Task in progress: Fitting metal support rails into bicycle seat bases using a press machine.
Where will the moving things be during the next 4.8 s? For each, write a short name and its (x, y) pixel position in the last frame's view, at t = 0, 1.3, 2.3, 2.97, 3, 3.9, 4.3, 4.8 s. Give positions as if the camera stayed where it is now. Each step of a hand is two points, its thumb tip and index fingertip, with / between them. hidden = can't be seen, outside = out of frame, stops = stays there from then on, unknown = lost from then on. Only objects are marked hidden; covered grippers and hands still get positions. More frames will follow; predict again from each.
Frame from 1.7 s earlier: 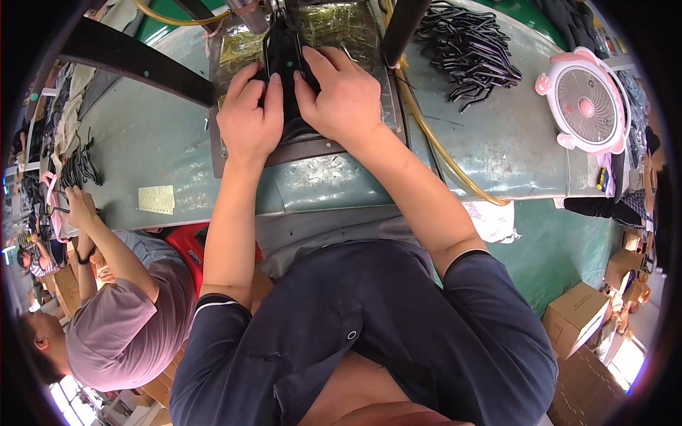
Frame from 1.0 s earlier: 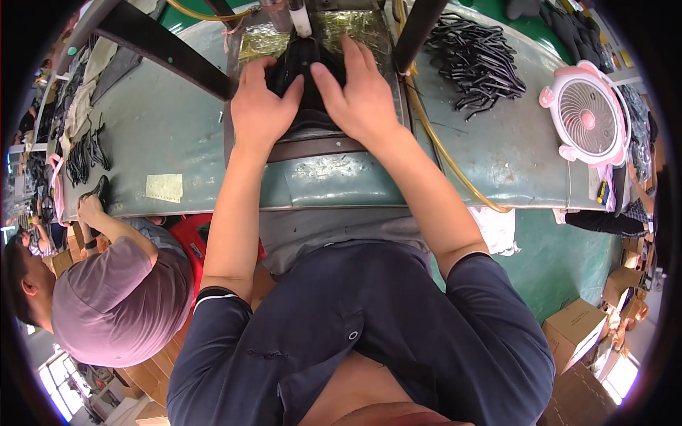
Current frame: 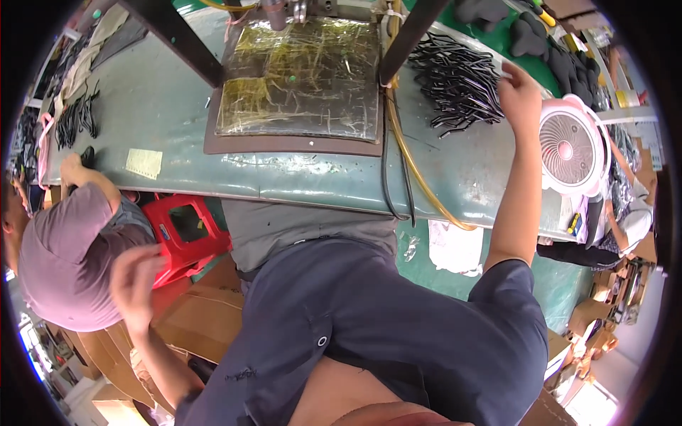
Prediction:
black bicycle saddle: hidden (226, 352) (304, 157) (308, 213) (307, 213) (297, 231) (291, 113) (287, 67)
black metal saddle rail: hidden (454, 127) (390, 169) (333, 222) (332, 223) (306, 240) (294, 95) (291, 45)
left hand: (148, 273)/(144, 260) (225, 357)/(220, 355) (299, 130)/(312, 89) (277, 194)/(287, 180) (275, 192)/(286, 180) (279, 208)/(303, 193) (243, 110)/(255, 99) (281, 67)/(265, 76)
right hand: (497, 77)/(503, 63) (441, 140)/(445, 103) (405, 175)/(404, 157) (351, 210)/(340, 197) (351, 211)/(339, 199) (320, 225)/(303, 217) (306, 129)/(325, 85) (298, 74)/(312, 49)

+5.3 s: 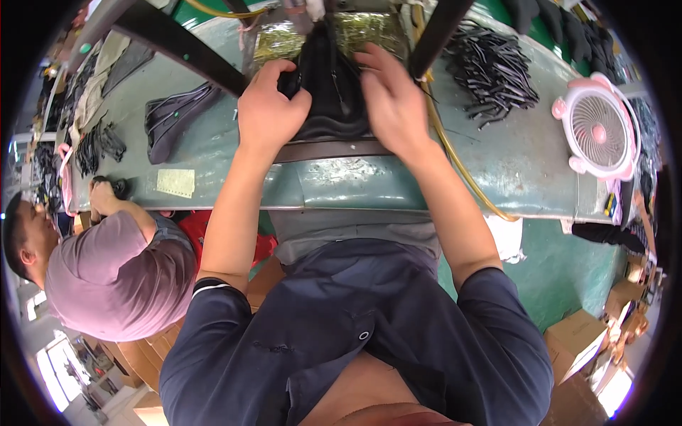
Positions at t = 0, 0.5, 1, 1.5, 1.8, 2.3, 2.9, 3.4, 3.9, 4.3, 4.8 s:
black bicycle saddle: (325, 91) (535, 81) hidden hidden hidden hidden hidden hidden hidden hidden hidden
black bicycle saddle: (176, 117) (176, 117) (159, 100) (263, 157) (298, 187) (300, 189) (325, 97) (331, 82) (322, 76) (330, 91) (530, 51)
left hand: (301, 88)/(287, 68) (221, 118)/(217, 116) (209, 107)/(207, 83) (332, 152)/(326, 118) (288, 150)/(278, 135) (286, 178)/(271, 173) (317, 105)/(301, 110) (319, 84)/(307, 93) (312, 69)/(292, 66) (301, 87)/(287, 63) (179, 80)/(182, 101)
right hand: (355, 84)/(370, 49) (481, 108)/(490, 102) (463, 64)/(475, 46) (395, 129)/(398, 104) (314, 181)/(316, 142) (277, 201)/(289, 155) (328, 138)/(349, 86) (346, 97)/(347, 72) (325, 80)/(351, 43) (385, 101)/(389, 49) (493, 74)/(495, 65)

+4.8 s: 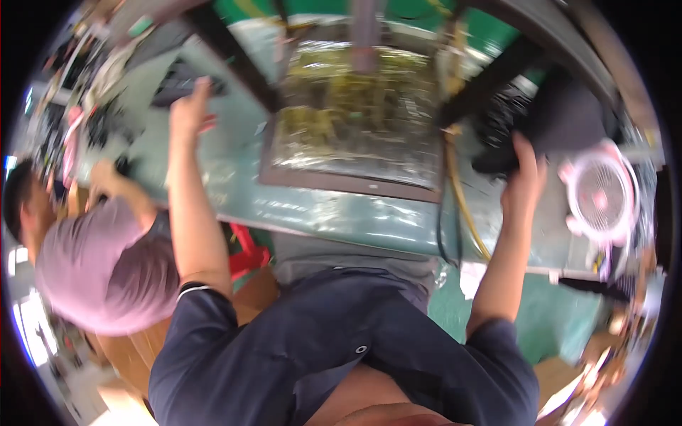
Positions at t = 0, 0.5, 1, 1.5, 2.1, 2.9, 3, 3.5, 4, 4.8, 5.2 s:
black bicycle saddle: (181, 83) (202, 99) (198, 116) (347, 221) (357, 120) (367, 175) (413, 216) (551, 86) hidden hidden hidden
black bicycle saddle: hidden (160, 147) (160, 147) (160, 147) (160, 147) (160, 147) (160, 147) (168, 129) (317, 223) (342, 232) (363, 135)
left hand: (205, 79)/(203, 100) (215, 116)/(192, 123) (221, 158)/(219, 157) (299, 176)/(330, 153) (345, 105)/(335, 108) (355, 157)/(352, 119) (384, 181)/(391, 148) (174, 132)/(183, 105) (374, 229)/(379, 214) (312, 206)/(298, 205) (347, 132)/(330, 136)
right hand: (514, 136)/(517, 125) (512, 155)/(528, 138) (440, 178)/(441, 158) (372, 221)/(349, 183) (368, 113)/(374, 79) (420, 147)/(421, 111) (427, 175)/(438, 145) (565, 83)/(541, 80) (347, 240)/(348, 190) (329, 220)/(335, 178) (367, 139)/(373, 108)

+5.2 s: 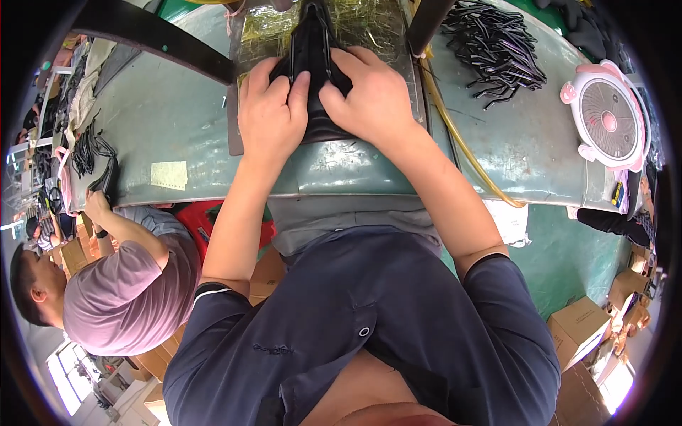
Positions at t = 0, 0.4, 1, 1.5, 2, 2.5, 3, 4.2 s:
black bicycle saddle: (313, 75) (308, 56) (361, 146) outside hidden hidden hidden hidden
black bicycle saddle: hidden hidden hidden (140, 119) (134, 128) (185, 152) (312, 86) (482, 145)
left hand: (307, 80)/(292, 90) (299, 57)/(287, 65) (333, 122)/(336, 88) (256, 248)/(256, 226) (155, 112)/(147, 90) (203, 136)/(190, 93) (285, 64)/(272, 63) (358, 130)/(360, 98)
right hand: (331, 84)/(330, 51) (317, 54)/(339, 19) (414, 111)/(409, 57) outside/(528, 4) (490, 102)/(488, 85) (375, 179)/(376, 152) (334, 93)/(338, 59) (455, 124)/(471, 92)

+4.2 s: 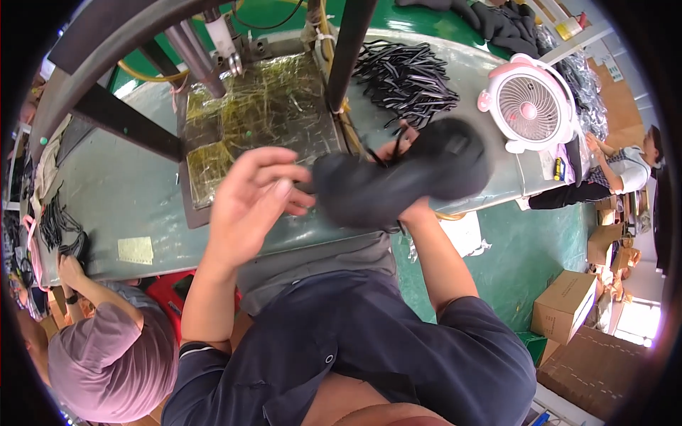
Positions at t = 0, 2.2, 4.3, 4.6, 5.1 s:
black bicycle saddle: hidden hidden (262, 226) (273, 222) (286, 232)
left hand: (290, 192)/(289, 164) outside (307, 219)/(286, 211) (322, 232)/(316, 201) (253, 219)/(242, 201)
right hand: (377, 165)/(388, 131) outside (451, 105)/(446, 80) (458, 105)/(448, 83) (447, 101)/(444, 72)

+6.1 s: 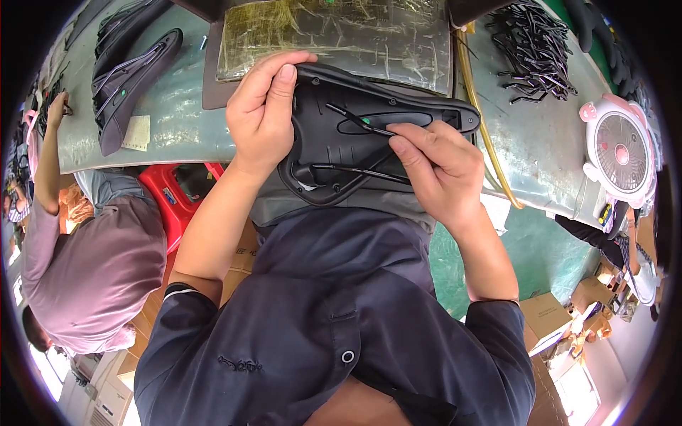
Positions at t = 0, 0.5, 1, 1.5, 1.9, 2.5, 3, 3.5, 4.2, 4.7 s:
black bicycle saddle: (357, 130) (351, 134) (355, 137) (355, 139) (355, 137) (342, 24) outside (338, 1) hidden hidden
black metal saddle rail: (373, 147) (362, 145) (359, 151) (362, 153) (362, 148) (346, 7) outside outside hidden hidden
black bicycle saddle: (130, 91) (130, 91) (130, 91) (130, 91) (130, 91) (130, 91) (130, 91) (130, 91) (136, 71) (303, 88)
left hand: (290, 68)/(303, 56) (295, 68)/(308, 59) (304, 71)/(317, 68) (303, 68)/(316, 66) (304, 68)/(318, 65) (319, 52)/(302, 44) outside (297, 9)/outside (155, 80)/(157, 45) (381, 132)/(386, 104)
right hand: (390, 142)/(392, 126) (376, 136)/(377, 117) (374, 145)/(380, 129) (375, 145)/(380, 132) (371, 139)/(374, 128) (355, 46)/outside outside (401, 6)/outside unknown

